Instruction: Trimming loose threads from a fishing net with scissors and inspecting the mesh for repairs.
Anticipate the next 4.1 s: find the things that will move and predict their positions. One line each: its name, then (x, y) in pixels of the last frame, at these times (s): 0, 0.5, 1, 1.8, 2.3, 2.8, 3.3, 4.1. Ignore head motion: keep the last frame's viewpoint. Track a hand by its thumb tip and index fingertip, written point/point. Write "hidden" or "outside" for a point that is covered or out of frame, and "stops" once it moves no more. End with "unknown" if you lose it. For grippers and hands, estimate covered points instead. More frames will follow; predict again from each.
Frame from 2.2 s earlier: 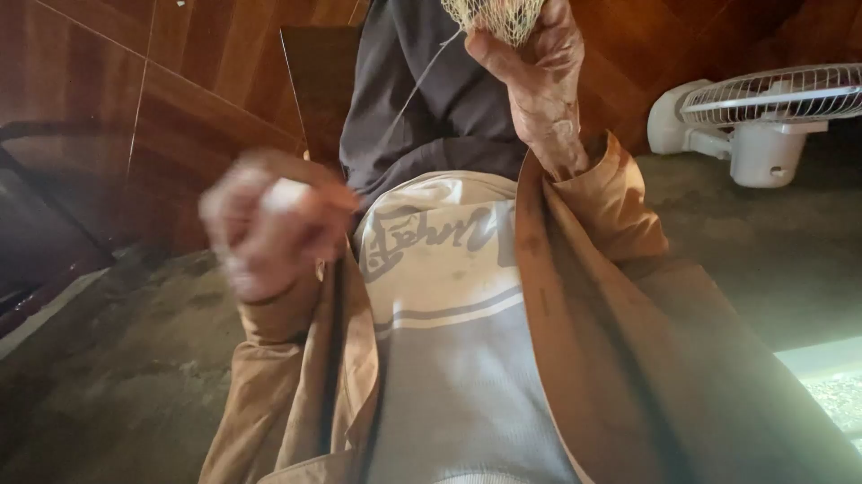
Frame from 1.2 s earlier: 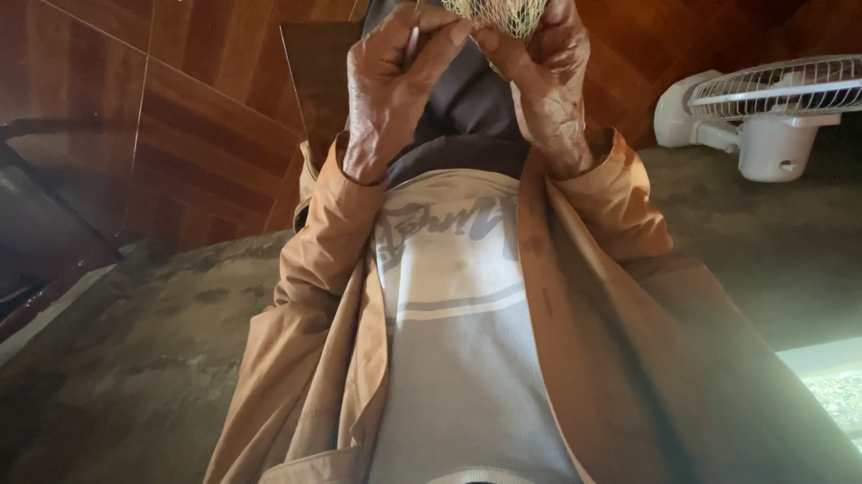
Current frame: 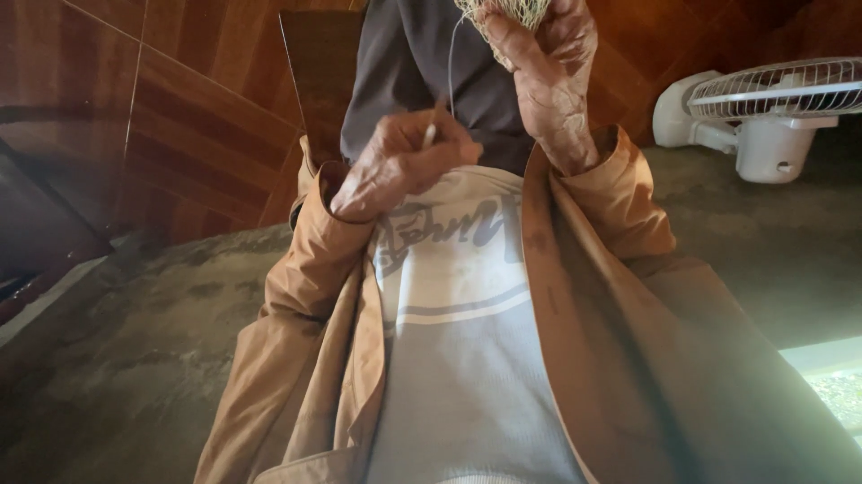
white netting needle: (431, 130) (431, 167) (458, 201) hidden hidden (374, 73) (415, 59) (447, 35)
left hand: (468, 147)/(464, 160) (471, 191)/(465, 202) (489, 232)/(488, 233) (448, 125)/(473, 133) (418, 106)/(461, 117) (351, 37)/(426, 64) (445, 63)/(450, 33) (451, 45)/(450, 17)
right hand: (487, 18)/outside (489, 14)/outside (471, 21)/outside (527, 3)/outside (545, 0)/outside stops

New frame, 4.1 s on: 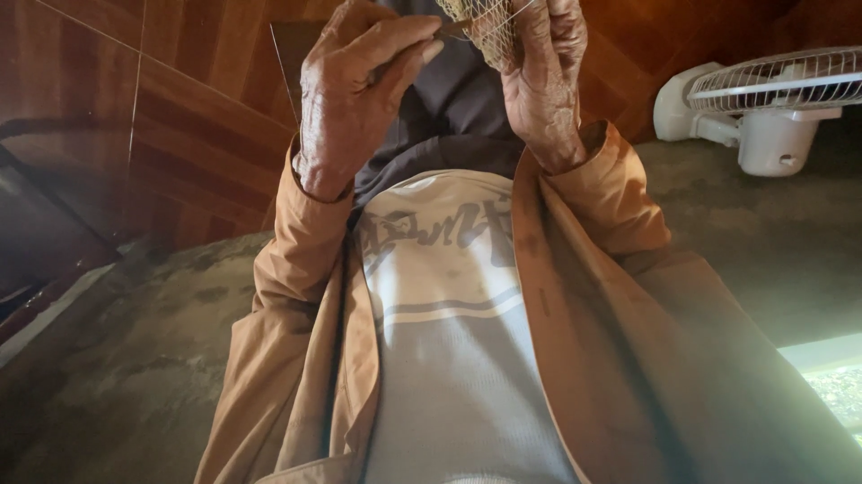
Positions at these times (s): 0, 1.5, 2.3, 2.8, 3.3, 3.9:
white netting needle: (431, 38) (448, 48) (463, 37) (391, 117) (376, 102) (290, 139)
left hand: (436, 48)/(433, 20) (493, 40)/outside (458, 38)/(459, 33) (339, 229)/(331, 100) (433, 88)/(429, 56) (379, 100)/(370, 108)
right hand: (525, 4)/outside (503, 7)/(488, 42) outside/(510, 43) (503, 7)/(496, 24) (504, 12)/outside (500, 18)/outside

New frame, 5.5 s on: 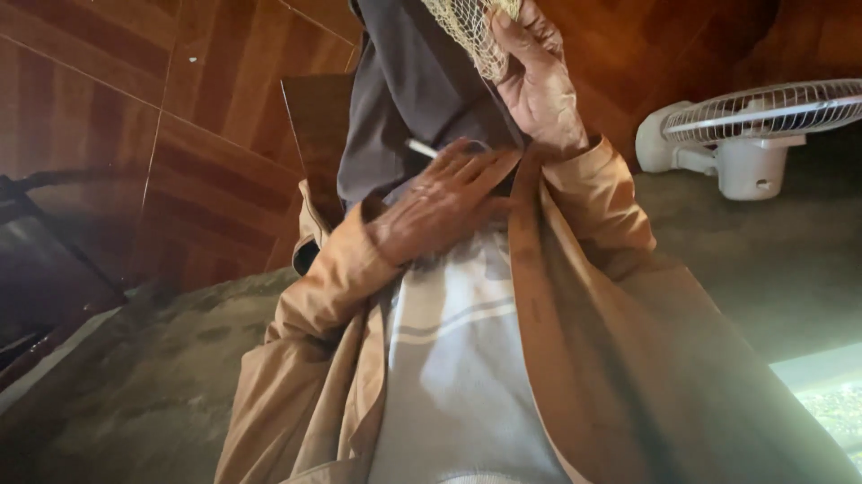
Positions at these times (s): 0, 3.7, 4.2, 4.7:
left hand: (514, 204)/(512, 153) (365, 116)/(377, 100) (431, 150)/(430, 147) (442, 158)/(448, 149)

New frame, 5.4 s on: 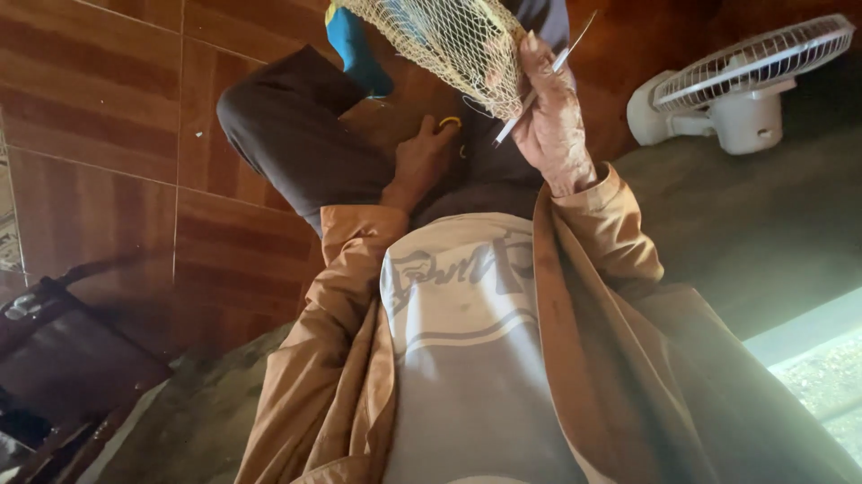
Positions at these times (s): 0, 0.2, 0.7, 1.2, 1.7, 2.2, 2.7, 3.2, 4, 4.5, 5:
beige fishing net: (451, 43) (461, 24) outside (480, 3) (504, 13) (527, 11) outside outside (571, 32) (570, 28) (559, 39)
white netting needle: (541, 85) (555, 66) (585, 48) (585, 59) (604, 69) (634, 81) (675, 84) (671, 94) (684, 104) (680, 96) (668, 89)
yellow-handled scissors: (451, 132) (451, 132) (451, 132) (451, 132) (460, 136) (460, 158) (461, 160) (461, 162) (510, 133) (502, 141) (517, 193)
left hand: (456, 145)/(456, 128) (461, 139)/(458, 119) (449, 147)/(438, 126) (451, 150)/(451, 139) (438, 145)/(443, 141) (453, 161)/(440, 157) (442, 173)/(439, 162) (456, 159)/(449, 141) (492, 129)/(496, 118) (482, 136)/(485, 125) (503, 186)/(507, 179)
right hand: (526, 45)/(501, 30) (538, 28)/(512, 14) (570, 8)/(550, 6) (573, 17)/(546, 7) (592, 28)/(566, 16) (635, 36)/(607, 17) (685, 42)/(652, 12) (683, 45)/(650, 18) (696, 57)/(667, 33) (692, 58)/(670, 23) (684, 56)/(657, 12)

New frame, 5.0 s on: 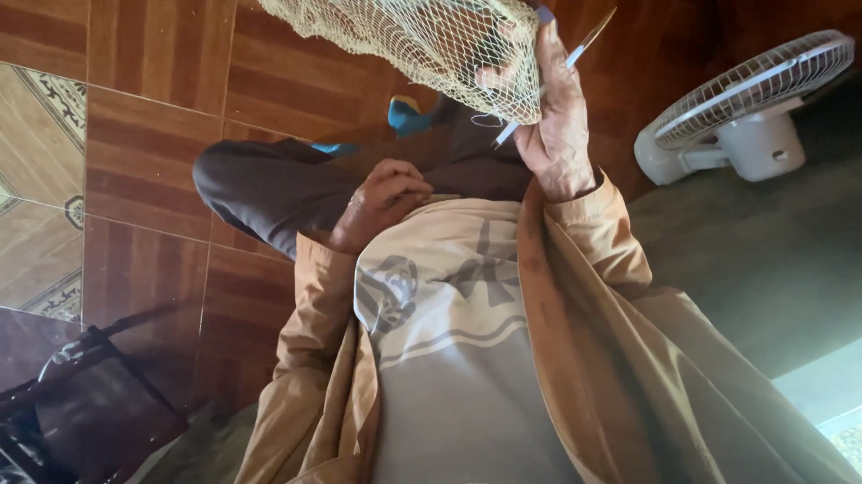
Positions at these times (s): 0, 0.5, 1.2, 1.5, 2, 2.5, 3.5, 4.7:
yellow-handled scissors: (428, 199) (419, 196) (412, 175) (369, 181) (451, 156) (449, 154) (450, 150) (444, 146)
left hand: (424, 198)/(430, 191) (410, 210)/(432, 189) (403, 190)/(409, 168) (361, 213)/(374, 176) (452, 176)/(465, 151) (446, 178)/(464, 150) (443, 179)/(465, 145) (431, 169)/(457, 143)
right hand: (552, 40)/(524, 8) (540, 38)/(513, 26) (536, 38)/(516, 26) (536, 34)/(508, 12) (542, 42)/(510, 27) (542, 38)/(512, 22) (534, 46)/(510, 25) (534, 46)/(501, 29)

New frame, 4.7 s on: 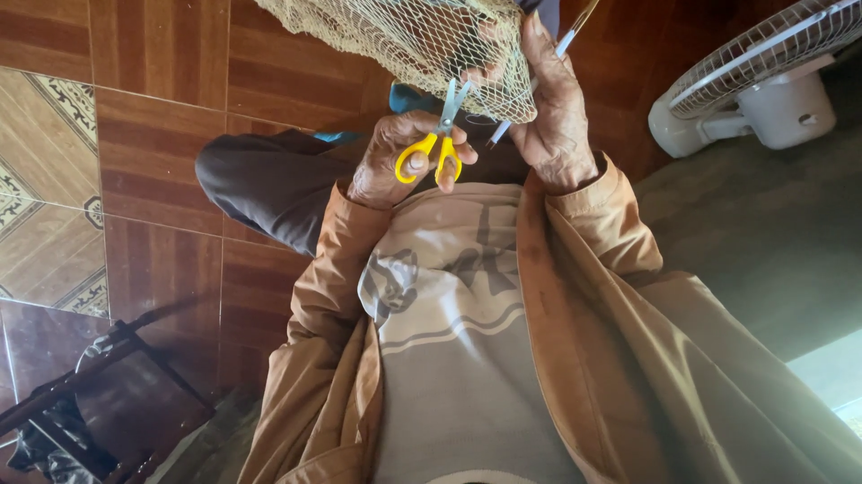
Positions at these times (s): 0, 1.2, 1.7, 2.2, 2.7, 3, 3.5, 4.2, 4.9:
left hand: (430, 160)/(456, 131) (439, 156)/(464, 125) (443, 157)/(457, 125) (440, 160)/(461, 127) (440, 159)/(462, 126) (446, 155)/(472, 126) (443, 157)/(461, 131) (421, 166)/(443, 138) (440, 171)/(459, 141)
right hand: (531, 26)/(496, 9) (524, 34)/(492, 25) (521, 35)/(488, 31) (518, 37)/(488, 36) (517, 37)/(483, 37) (518, 39)/(474, 51) (512, 42)/(486, 37) (525, 26)/(490, 10) (517, 33)/(482, 28)

